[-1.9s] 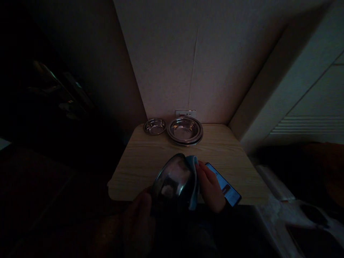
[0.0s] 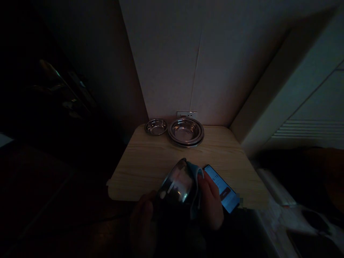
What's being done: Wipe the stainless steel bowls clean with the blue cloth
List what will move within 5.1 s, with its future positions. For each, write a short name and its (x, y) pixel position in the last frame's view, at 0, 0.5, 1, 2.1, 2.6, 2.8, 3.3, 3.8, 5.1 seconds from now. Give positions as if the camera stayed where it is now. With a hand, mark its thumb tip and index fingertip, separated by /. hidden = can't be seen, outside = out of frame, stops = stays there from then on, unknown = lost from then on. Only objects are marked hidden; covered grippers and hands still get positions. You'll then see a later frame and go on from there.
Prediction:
stainless steel bowl: (176, 188) (176, 189) (177, 199) (186, 227) (185, 221) (183, 214) (171, 208) (178, 213) (180, 217)
blue cloth: (196, 185) (189, 178) (188, 177) (184, 198) (196, 197) (199, 196) (200, 193) (201, 197) (204, 202)
right hand: (198, 173)/(190, 167) (192, 190)/(187, 178) (184, 203)/(177, 191) (185, 198)/(173, 192) (182, 187)/(173, 184) (179, 181)/(171, 180) (188, 180)/(180, 175) (182, 181)/(175, 177) (192, 184)/(184, 180)

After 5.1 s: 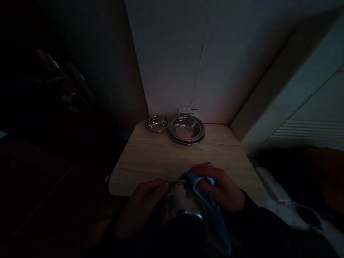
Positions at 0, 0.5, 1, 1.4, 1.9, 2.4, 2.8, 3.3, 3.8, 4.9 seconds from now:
stainless steel bowl: (183, 212) (185, 217) (185, 220) (187, 217) (186, 216) (182, 215) (187, 211) (180, 204) (172, 212) (182, 205)
blue cloth: (207, 199) (208, 204) (212, 213) (215, 218) (213, 215) (212, 211) (217, 212) (214, 206) (180, 183) (212, 205)
left hand: (169, 182)/(172, 194) (173, 184)/(176, 194) (176, 185)/(178, 195) (175, 183)/(179, 191) (173, 182)/(176, 190) (167, 181)/(170, 192) (173, 181)/(176, 187) (162, 178)/(164, 185) (167, 179)/(169, 185) (170, 172)/(171, 178)
right hand: (196, 180)/(187, 177) (191, 188)/(183, 187) (188, 190)/(182, 190) (179, 191)/(176, 188) (182, 186)/(175, 190) (186, 185)/(183, 187) (180, 182)/(178, 185) (189, 178)/(187, 182) (178, 185)/(175, 188) (180, 176)/(175, 176)

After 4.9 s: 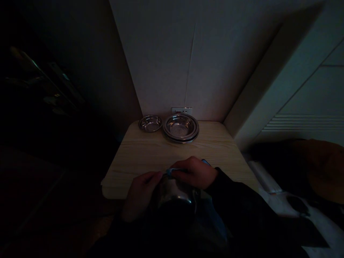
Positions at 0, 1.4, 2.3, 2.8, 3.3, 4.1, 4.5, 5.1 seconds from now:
stainless steel bowl: (176, 204) (175, 198) (180, 210) (176, 208) (174, 207) (174, 202) (179, 204) (172, 200)
blue cloth: (206, 202) (209, 206) (208, 211) (207, 209) (206, 208) (209, 210) stops
left hand: (164, 172)/(165, 177) (157, 174)/(161, 179) (170, 178)/(174, 182) (168, 179)/(171, 184) (167, 179)/(171, 182) (161, 176)/(163, 179) (164, 176)/(166, 179) (158, 176)/(161, 180)
right hand: (174, 175)/(169, 176) (184, 172)/(181, 175) (183, 181)/(177, 182) (179, 184)/(172, 185) (179, 183)/(172, 183) (182, 177)/(176, 177) (178, 178)/(171, 178) (184, 175)/(179, 176)

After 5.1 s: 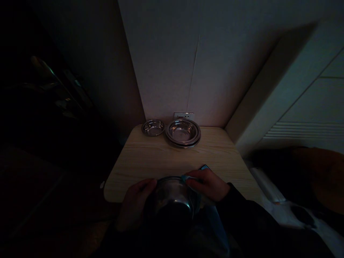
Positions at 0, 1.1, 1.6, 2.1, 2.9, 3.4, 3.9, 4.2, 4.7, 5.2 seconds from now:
stainless steel bowl: (173, 204) (182, 215) (180, 212) (180, 214) (178, 211) (176, 208) (180, 220) (179, 223) (175, 222) (175, 220)
blue cloth: (210, 213) (210, 216) (209, 218) (209, 219) (210, 219) (209, 217) (211, 228) (206, 230) stops
left hand: (160, 179)/(162, 184) (174, 183)/(180, 185) (170, 182)/(173, 187) (169, 182)/(171, 188) (163, 181)/(165, 185) (159, 181)/(161, 185) (173, 187)/(177, 195) (172, 190)/(175, 198) (165, 187)/(167, 195) (165, 185)/(167, 192)
right hand: (185, 179)/(179, 180) (181, 185)/(176, 188) (179, 187)/(171, 188) (180, 188)/(172, 187) (181, 182)/(175, 181) (189, 182)/(183, 182) (187, 192)/(180, 192) (177, 194)/(171, 197) (178, 192)/(170, 192) (177, 191)/(168, 190)

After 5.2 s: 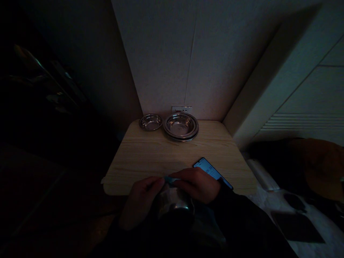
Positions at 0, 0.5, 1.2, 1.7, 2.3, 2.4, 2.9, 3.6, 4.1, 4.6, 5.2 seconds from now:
stainless steel bowl: (175, 209) (173, 201) (171, 194) (182, 203) (180, 209) (176, 208) (175, 208) (176, 203) (179, 205) (170, 197) (171, 195)
blue cloth: (203, 216) (205, 212) (207, 207) (212, 211) (209, 216) (210, 217) (208, 216) (210, 211) (209, 214) (205, 209) (204, 206)
left hand: (164, 178)/(167, 184) (158, 175)/(159, 181) (152, 171)/(155, 176) (165, 175)/(168, 173) (174, 178)/(179, 183) (168, 176)/(172, 180) (165, 178)/(169, 183) (161, 177)/(163, 181) (164, 179)/(168, 183) (153, 175)/(155, 178) (151, 175)/(153, 178)
right hand: (176, 183)/(168, 182) (180, 176)/(173, 177) (188, 172)/(185, 177) (192, 179)/(188, 182) (181, 182)/(175, 185) (184, 183)/(178, 186) (181, 182)/(175, 185) (186, 179)/(179, 179) (183, 180)/(175, 178) (191, 178)/(187, 184) (188, 173)/(184, 177)

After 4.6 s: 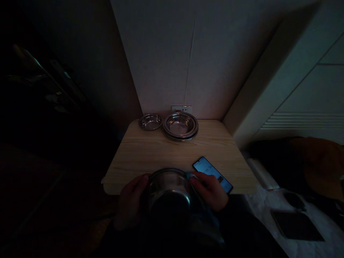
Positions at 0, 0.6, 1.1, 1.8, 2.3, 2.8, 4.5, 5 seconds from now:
stainless steel bowl: (170, 196) (171, 194) (179, 206) (179, 208) (171, 199) (167, 192) (167, 181) (160, 178)
blue cloth: (204, 208) (204, 205) (209, 213) (208, 215) (208, 211) (204, 203) (182, 162) (174, 172)
left hand: (152, 175)/(154, 177) (151, 174)/(153, 177) (174, 178)/(178, 175) (166, 177)/(168, 181) (159, 175)/(160, 178) (149, 173)/(149, 175) unknown
right hand: (190, 177)/(186, 184) (188, 172)/(183, 176) (182, 178)/(177, 182) (177, 179)/(171, 181) (185, 178)/(179, 177) (189, 174)/(183, 178) (188, 171)/(182, 161) (173, 192)/(164, 178)

